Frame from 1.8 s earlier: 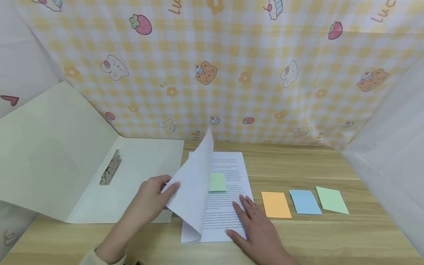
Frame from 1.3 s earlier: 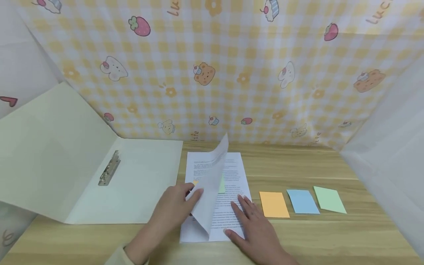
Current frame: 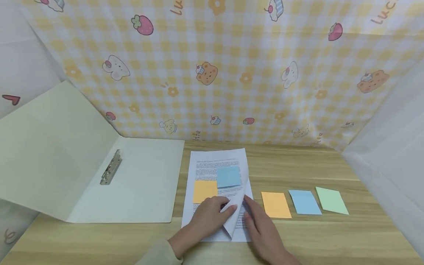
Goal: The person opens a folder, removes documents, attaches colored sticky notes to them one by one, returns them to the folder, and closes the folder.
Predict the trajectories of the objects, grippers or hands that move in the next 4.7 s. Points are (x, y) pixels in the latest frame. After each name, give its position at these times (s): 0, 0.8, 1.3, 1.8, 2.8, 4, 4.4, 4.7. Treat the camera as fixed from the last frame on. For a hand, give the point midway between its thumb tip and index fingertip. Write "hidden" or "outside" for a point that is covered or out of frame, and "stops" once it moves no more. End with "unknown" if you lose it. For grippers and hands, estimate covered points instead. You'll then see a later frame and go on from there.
left hand: (230, 212) (240, 215) (230, 216) (194, 186) (184, 178) (196, 195) (191, 193) (189, 194)
right hand: (242, 206) (245, 201) (243, 205) (239, 209) (233, 215) (236, 210) (248, 195) (246, 192)

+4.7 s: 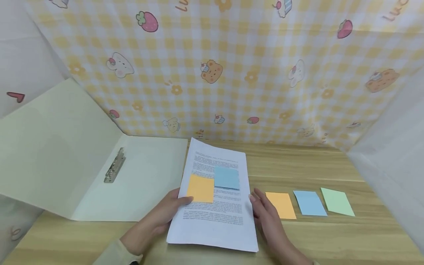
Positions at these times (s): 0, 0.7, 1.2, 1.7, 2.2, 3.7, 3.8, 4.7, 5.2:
printed paper stack with sticky notes: (215, 193) (203, 193) (203, 189) (202, 184) (198, 184) (194, 186) (194, 186) (200, 182) (209, 181)
cream folder with metal clip: (101, 166) (101, 166) (101, 166) (101, 166) (100, 166) (116, 172) (118, 172) (132, 170) (143, 168)
left hand: (193, 194) (178, 192) (147, 185) (117, 190) (114, 196) (132, 205) (134, 205) (147, 203) (158, 199)
right hand: (250, 192) (230, 191) (229, 187) (227, 182) (222, 179) (220, 178) (220, 178) (215, 186) (207, 192)

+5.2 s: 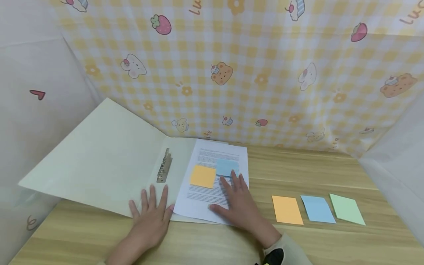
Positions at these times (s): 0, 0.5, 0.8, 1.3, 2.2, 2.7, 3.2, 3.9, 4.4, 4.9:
cream folder with metal clip: (152, 166) (160, 167) (160, 166) (163, 167) (177, 169) (180, 170) stops
left hand: (166, 197) (164, 197) (163, 200) (168, 202) (181, 204) (180, 205) (180, 197) (182, 163) (190, 155) (190, 154)

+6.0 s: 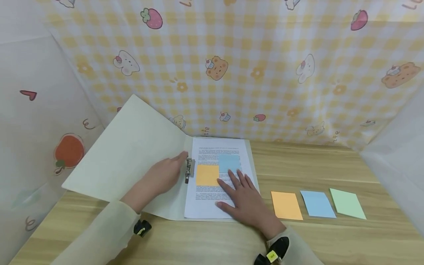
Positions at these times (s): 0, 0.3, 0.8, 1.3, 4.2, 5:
cream folder with metal clip: (178, 169) (178, 169) (178, 169) (178, 169) (183, 175) (222, 176)
left hand: (180, 160) (181, 169) (181, 180) (184, 188) (172, 163) (209, 176)

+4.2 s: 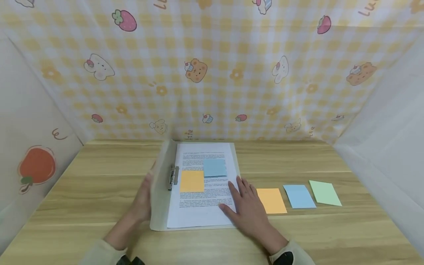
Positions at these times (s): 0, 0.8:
cream folder with metal clip: (168, 180) (208, 178)
left hand: (156, 169) (195, 180)
right hand: (222, 195) (239, 186)

